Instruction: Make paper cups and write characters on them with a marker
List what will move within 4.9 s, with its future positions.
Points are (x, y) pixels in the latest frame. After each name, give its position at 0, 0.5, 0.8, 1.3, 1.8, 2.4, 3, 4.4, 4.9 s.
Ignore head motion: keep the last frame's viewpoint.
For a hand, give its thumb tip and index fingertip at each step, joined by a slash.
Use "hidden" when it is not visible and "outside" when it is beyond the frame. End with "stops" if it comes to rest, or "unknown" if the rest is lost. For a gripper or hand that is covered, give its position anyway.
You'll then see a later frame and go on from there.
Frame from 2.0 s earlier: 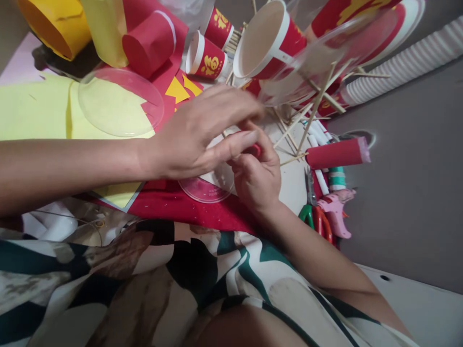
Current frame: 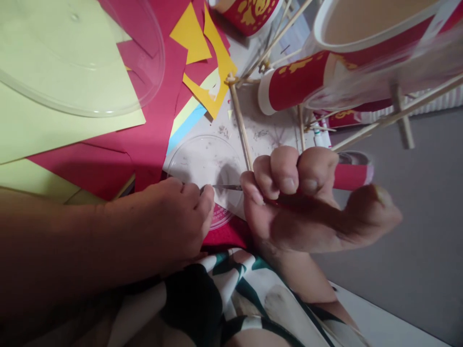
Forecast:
clear round plastic lid: (205, 175) (204, 176) (204, 176) (205, 177) (210, 185) (245, 192) (437, 203) (244, 203) (243, 193)
small red-handled scissors: (253, 190) (251, 190) (249, 195) (253, 198) hidden hidden hidden (375, 245) (341, 235)
left hand: (196, 230)/(208, 204) (183, 220)/(208, 208) (185, 219)/(210, 207) (191, 217)/(212, 206) (207, 161)/(201, 135) (269, 170)/(279, 146) unknown

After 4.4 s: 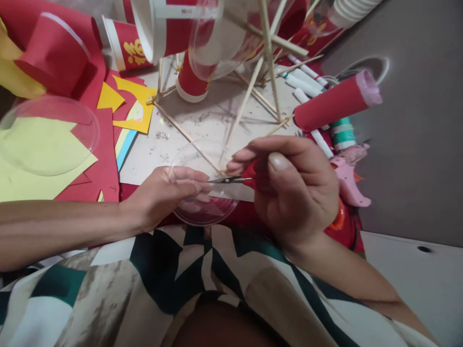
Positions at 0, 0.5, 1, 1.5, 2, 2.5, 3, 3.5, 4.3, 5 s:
clear round plastic lid: (205, 185) (201, 177) (202, 179) (202, 178) (202, 179) (202, 189) (203, 193) (185, 202) (181, 198) (181, 198)
small red-handled scissors: (250, 177) (250, 179) (246, 185) (244, 190) (236, 202) (231, 201) (246, 205) (391, 105) (244, 76) (261, 23)
paper cup ferris wheel on stick frame: (221, 43) (221, 43) (221, 43) (221, 43) (221, 43) (221, 43) (221, 43) (221, 43) outside outside
left hand: (210, 187)/(209, 181) (205, 184)/(207, 181) (203, 184)/(204, 184) (202, 184)/(202, 184) (200, 186)/(200, 185) (198, 188)/(198, 185) (199, 188)/(196, 185) (181, 183)/(174, 174) outside outside
right hand: (270, 154)/(258, 146) (243, 171)/(243, 152) (230, 187)/(223, 175) (227, 192)/(224, 194) (225, 202)/(216, 200) (217, 201)/(212, 204) (230, 204)/(221, 205) (352, 97)/(340, 85) (228, 74)/(231, 63) (239, 24)/(248, 10)

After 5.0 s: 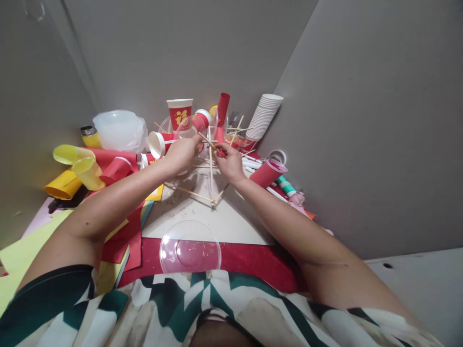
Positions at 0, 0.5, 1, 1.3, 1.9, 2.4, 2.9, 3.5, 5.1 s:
clear round plastic lid: (190, 250) (190, 250) (190, 250) (190, 250) (190, 250) (194, 252) (199, 246) (190, 224) (193, 227)
small red-handled scissors: (218, 149) (223, 155) (227, 158) (230, 160) (255, 160) (229, 232) (223, 235) (211, 217) (199, 211)
paper cup ferris wheel on stick frame: (188, 135) (196, 139) (199, 141) (200, 144) (189, 172) stops
left hand: (197, 149)/(200, 143) (202, 162)/(204, 151) (203, 166)/(207, 145) (201, 173)/(208, 150) (203, 191)/(206, 175) (181, 230)/(178, 223) (188, 220)/(185, 225) (184, 212)/(188, 209) (185, 220)/(194, 224)

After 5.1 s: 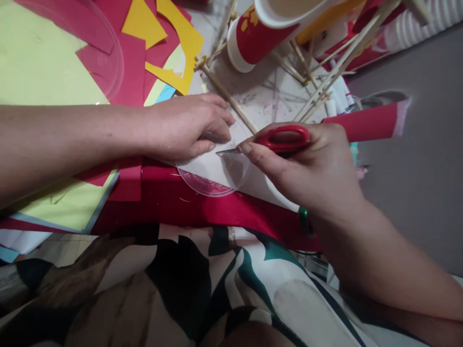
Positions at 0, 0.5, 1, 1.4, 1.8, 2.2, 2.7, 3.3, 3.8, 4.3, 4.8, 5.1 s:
clear round plastic lid: (213, 157) (213, 158) (213, 157) (213, 156) (212, 158) (212, 157) (212, 159) (211, 156) (209, 153) (207, 162) (221, 151) (218, 150)
small red-handled scissors: (268, 143) (259, 137) (263, 136) (264, 131) (243, 164) (266, 139) (247, 159) (266, 140) (257, 167) (268, 185) (291, 180) (290, 170)
left hand: (213, 144)/(221, 155) (213, 145)/(228, 155) (216, 144)/(221, 154) (214, 146)/(222, 156) (212, 145)/(221, 154) (211, 146)/(221, 155) (212, 143)/(222, 154) (213, 145)/(224, 149) (204, 124)/(214, 104) (219, 140)/(212, 134) (234, 155)/(231, 145) (229, 156)/(226, 148)
right hand: (243, 148)/(252, 162) (238, 155)/(242, 167) (240, 144)/(257, 161) (238, 150)/(246, 155) (231, 164)/(240, 173) (239, 144)/(256, 160) (230, 164)/(242, 168) (235, 148)/(246, 158) (238, 168)/(231, 171) (246, 182)/(240, 185) (266, 177)/(256, 181) (262, 165)/(258, 176)

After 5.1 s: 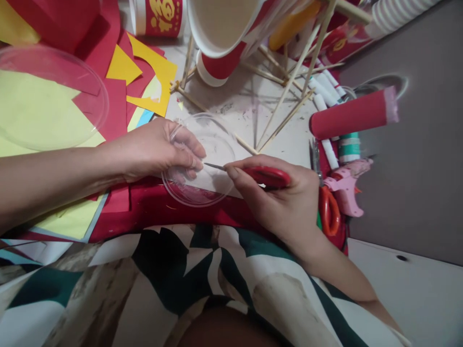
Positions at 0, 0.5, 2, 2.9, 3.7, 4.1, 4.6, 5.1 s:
clear round plastic lid: (198, 160) (199, 157) (198, 172) (196, 172) stops
small red-handled scissors: (252, 173) (252, 176) (247, 157) (242, 161) (250, 163) (244, 164) (225, 167) (227, 166)
left hand: (203, 164)/(202, 158) (203, 162)/(202, 157) (199, 154)/(210, 157) (194, 152)/(209, 155) stops
right hand: (229, 171)/(226, 180) (231, 175)/(225, 179) (220, 150)/(224, 165) (225, 150)/(224, 169) (214, 150)/(219, 172) (214, 151)/(217, 175) (206, 156)/(217, 183) (204, 158)/(212, 180)

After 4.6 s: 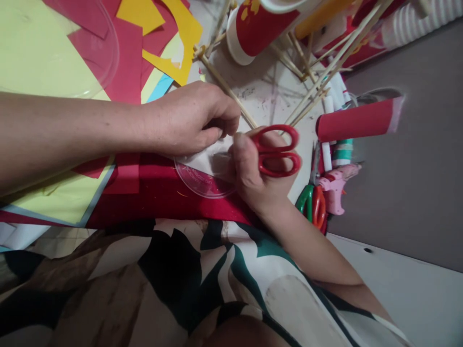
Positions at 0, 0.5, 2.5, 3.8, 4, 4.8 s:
clear round plastic lid: (209, 160) (208, 160) (210, 162) (212, 167) (205, 179) (317, 147)
small red-handled scissors: (262, 151) (261, 152) (284, 155) (321, 145) (252, 145) outside
left hand: (217, 132)/(228, 138) (215, 133)/(227, 141) (211, 134)/(224, 141) (200, 124)/(190, 125) (200, 126)/(194, 130) (332, 166)/(300, 141)
right hand: (244, 136)/(242, 170) (236, 139)/(235, 167) (242, 137)/(232, 156) (298, 132)/(295, 102) (242, 146)/(239, 109) (447, 97)/(417, 61)

